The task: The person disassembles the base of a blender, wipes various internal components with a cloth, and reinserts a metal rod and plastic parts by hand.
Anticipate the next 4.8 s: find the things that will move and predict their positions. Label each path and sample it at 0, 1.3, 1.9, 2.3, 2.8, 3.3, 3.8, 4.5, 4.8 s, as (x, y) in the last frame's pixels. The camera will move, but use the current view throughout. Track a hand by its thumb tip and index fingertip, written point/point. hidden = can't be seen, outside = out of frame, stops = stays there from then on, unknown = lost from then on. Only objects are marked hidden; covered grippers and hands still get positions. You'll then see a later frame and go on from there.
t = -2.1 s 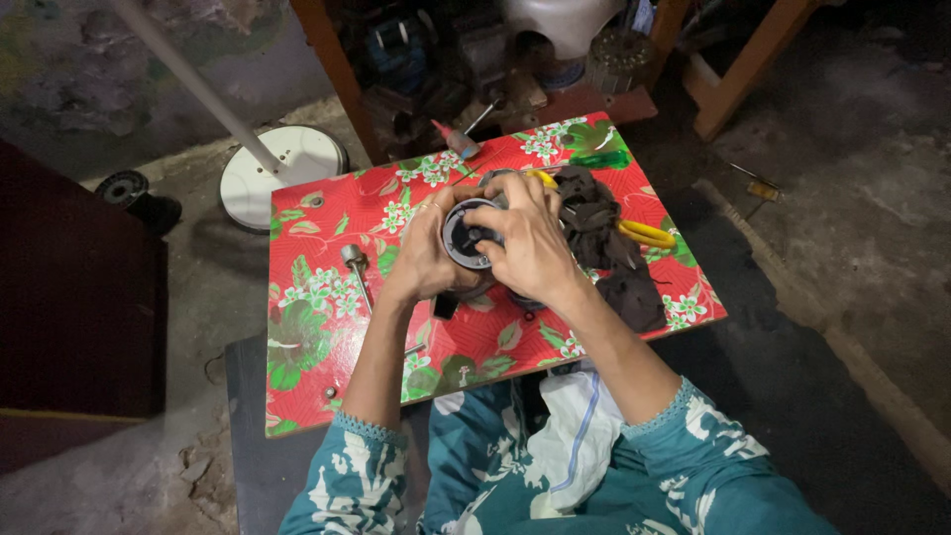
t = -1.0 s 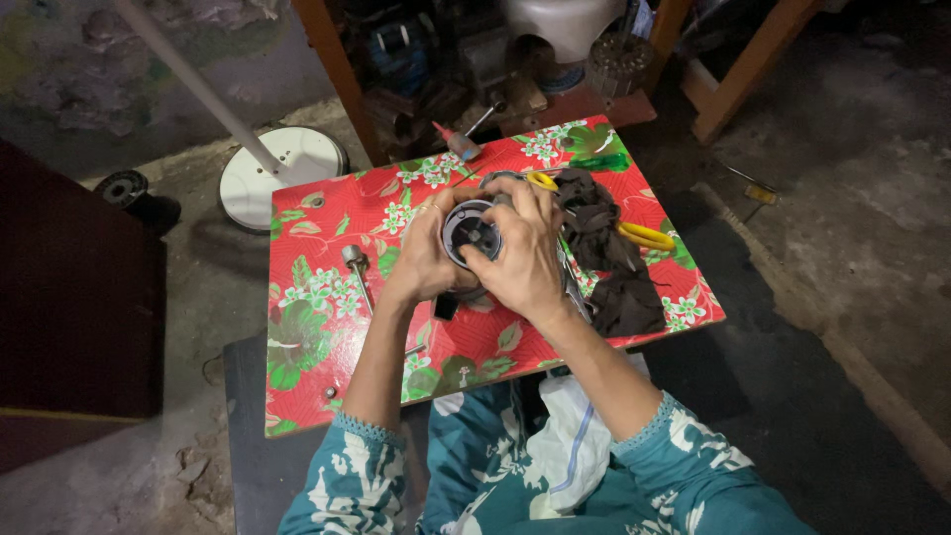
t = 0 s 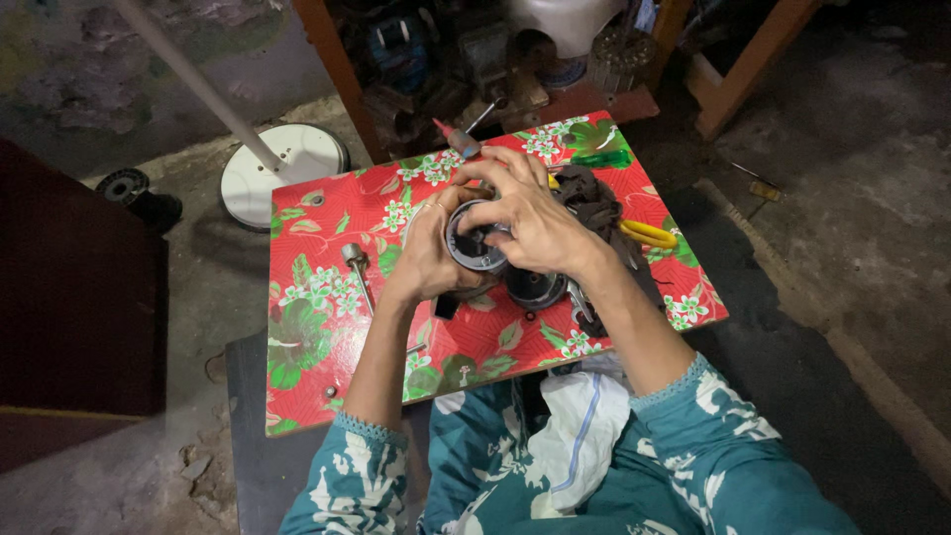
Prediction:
right hand: (491, 248)/(463, 230) (483, 255)/(468, 228) (483, 251)/(469, 212) (471, 259)/(478, 218) (489, 257)/(467, 233) (496, 254)/(466, 225) (462, 249)/(470, 219) (485, 256)/(467, 243) (478, 257)/(476, 218)

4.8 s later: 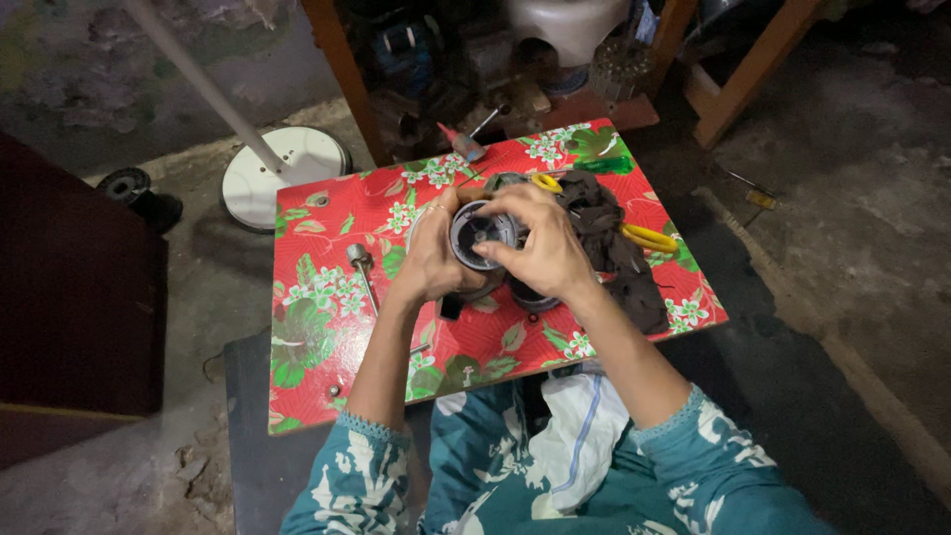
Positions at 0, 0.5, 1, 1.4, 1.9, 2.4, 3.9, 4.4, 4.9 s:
steel blender jar: (471, 242) (475, 244) (460, 244) (472, 227) (523, 224) (488, 257) (430, 279) (432, 279) (444, 270)
black plastic coupler: (481, 236) (487, 238) (493, 243) hidden hidden hidden (514, 242) (514, 242) (519, 228)
left hand: (496, 272)/(482, 198) (494, 272)/(490, 201) (390, 231)/(413, 237) (418, 238)/(409, 235) (545, 310)/(557, 275) (471, 252)/(485, 238) (419, 243)/(444, 245) (421, 242)/(446, 246) (427, 236)/(451, 241)
right hand: (482, 257)/(480, 219) (478, 256)/(483, 231) (493, 264)/(497, 238) (545, 239)/(535, 212) (584, 218)/(553, 204) (562, 216)/(550, 207) (512, 262)/(512, 242) (509, 263)/(514, 238) (514, 247)/(518, 218)

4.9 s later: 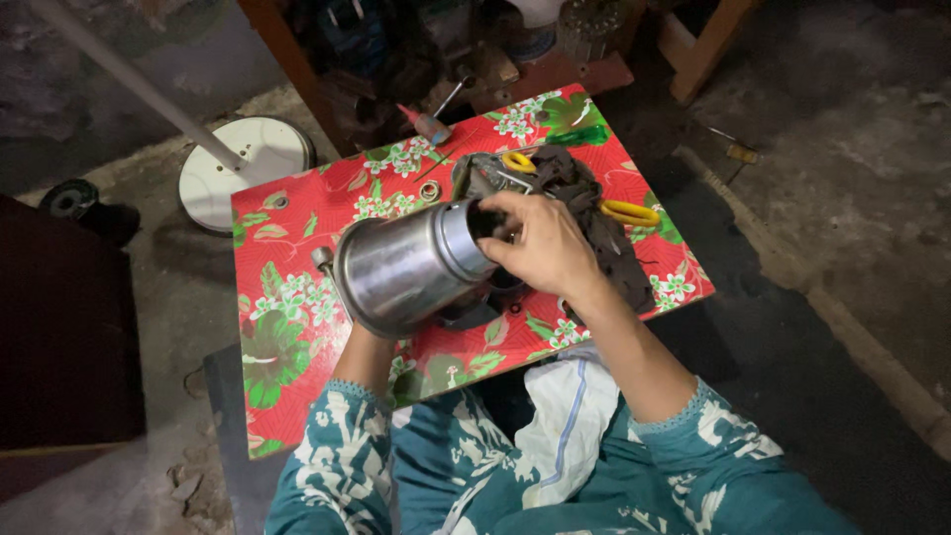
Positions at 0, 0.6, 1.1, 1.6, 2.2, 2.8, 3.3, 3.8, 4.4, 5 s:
steel blender jar: (416, 267) (414, 270) (413, 267) (424, 273) (452, 267) (444, 285) (437, 299) (449, 320) stops
dark brown cloth: (602, 232) (602, 232) (602, 232) (602, 232) (602, 232) (582, 256) (547, 205) (518, 141) (477, 153) (413, 191)
left hand: (395, 233)/(422, 236) (402, 233)/(429, 237) (409, 234)/(435, 240) (418, 234)/(444, 243) (411, 270)/(398, 255) (438, 266)/(395, 231) (504, 264)/(443, 207) (508, 176)/(495, 137) (440, 162)/(430, 119) (420, 220)/(385, 180)
right hand: (482, 247)/(485, 213) (488, 246)/(484, 223) (489, 248)/(480, 236) (498, 249)/(491, 231) (548, 234)/(541, 225) (563, 202)/(577, 183) (584, 75)/(582, 63) (639, 36)/(620, 16) (520, 186)/(539, 122) (469, 157)/(444, 136)

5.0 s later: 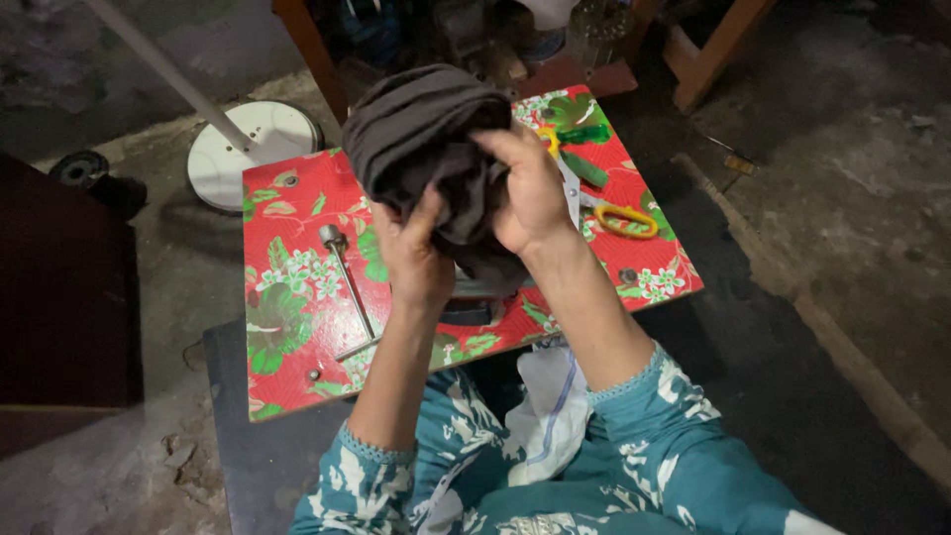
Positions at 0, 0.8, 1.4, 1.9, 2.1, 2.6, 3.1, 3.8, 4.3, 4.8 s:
steel blender jar: (475, 279) (475, 279) (463, 259) (456, 247) (459, 250) (454, 251) (430, 252) (418, 241) stops
black plastic coupler: hidden hidden hidden hidden hidden hidden (494, 223) (476, 202) (486, 209) (484, 214)
dark brown cloth: (434, 156) (432, 172) (470, 238) (353, 247) (385, 258) hidden hidden hidden hidden hidden
left hand: (434, 192)/(402, 153) (385, 173)/(378, 144) (491, 205)/(483, 178) (349, 215)/(324, 213) (381, 233)/(399, 221) (418, 251)/(427, 240) (405, 235)/(421, 228) (410, 232)/(425, 223) (413, 231)/(430, 222) (425, 227)/(442, 221)
right hand: (483, 133)/(461, 113) (525, 208)/(527, 181) (492, 194)/(485, 166) (528, 224)/(532, 213) (545, 217)/(521, 218) (555, 205)/(519, 217) (539, 184)/(523, 173) (466, 221)/(493, 198) (482, 221)/(489, 207) (480, 227)/(483, 209)

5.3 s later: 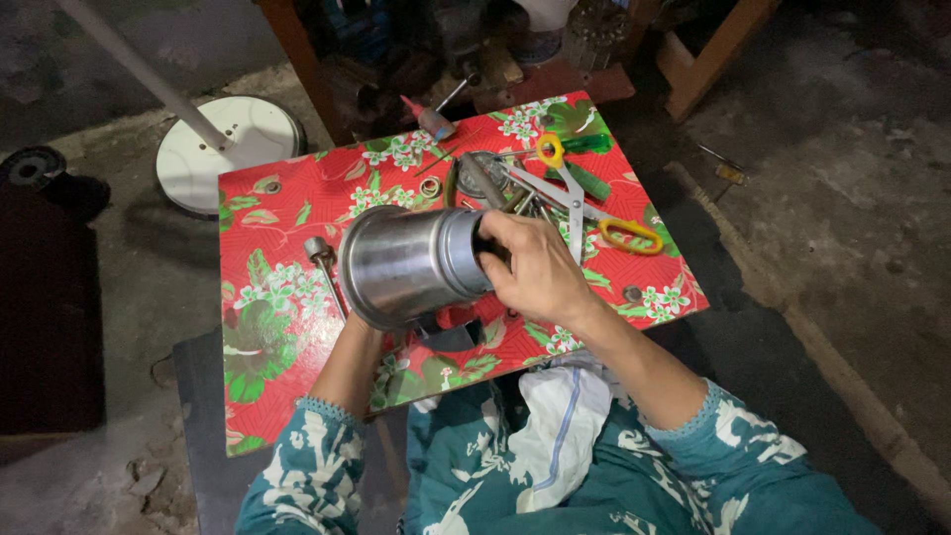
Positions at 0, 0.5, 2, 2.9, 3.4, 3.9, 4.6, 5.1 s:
steel blender jar: (413, 263) (412, 261) (413, 265) (337, 235) (396, 271) (470, 238) (440, 253) (438, 248)
black plastic coupler: (487, 241) (488, 240) (484, 238) (338, 185) (432, 225) (460, 221) (518, 214) (484, 237)
left hand: (410, 240)/(430, 232) (407, 240)/(427, 231) (403, 239)/(425, 227) (332, 244)/(359, 213) (395, 242)/(419, 226) (434, 216)/(453, 210) (506, 277)/(479, 154) (481, 288)/(463, 182)
right hand: (486, 257)/(488, 236) (486, 256)/(484, 234) (485, 261)/(495, 232) (572, 205)/(568, 206) (536, 208)/(536, 184) (512, 213)/(527, 172) (506, 224)/(507, 177) (523, 202)/(546, 188)

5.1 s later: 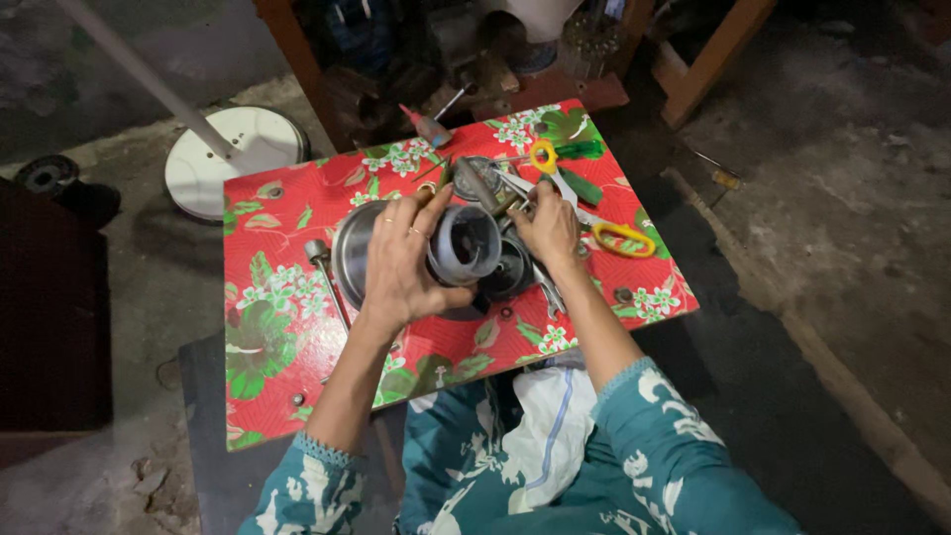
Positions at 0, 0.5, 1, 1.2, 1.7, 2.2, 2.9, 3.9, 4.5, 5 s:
black plastic coupler: (467, 242) (448, 236) (450, 240) (445, 236) (450, 237) (443, 239) stops
metal T-handle key with flat head: (513, 220) (518, 205) hidden hidden hidden hidden (442, 237) hidden hidden (414, 265)
right hand: (510, 213)/(532, 200) (529, 188)/(550, 172) (602, 143)/(621, 122) (576, 161)/(591, 149) (537, 179)/(553, 162) (494, 190)/(510, 171) (464, 214)/(499, 124) (499, 208)/(540, 119) (488, 209)/(466, 119) (489, 200)/(464, 173)

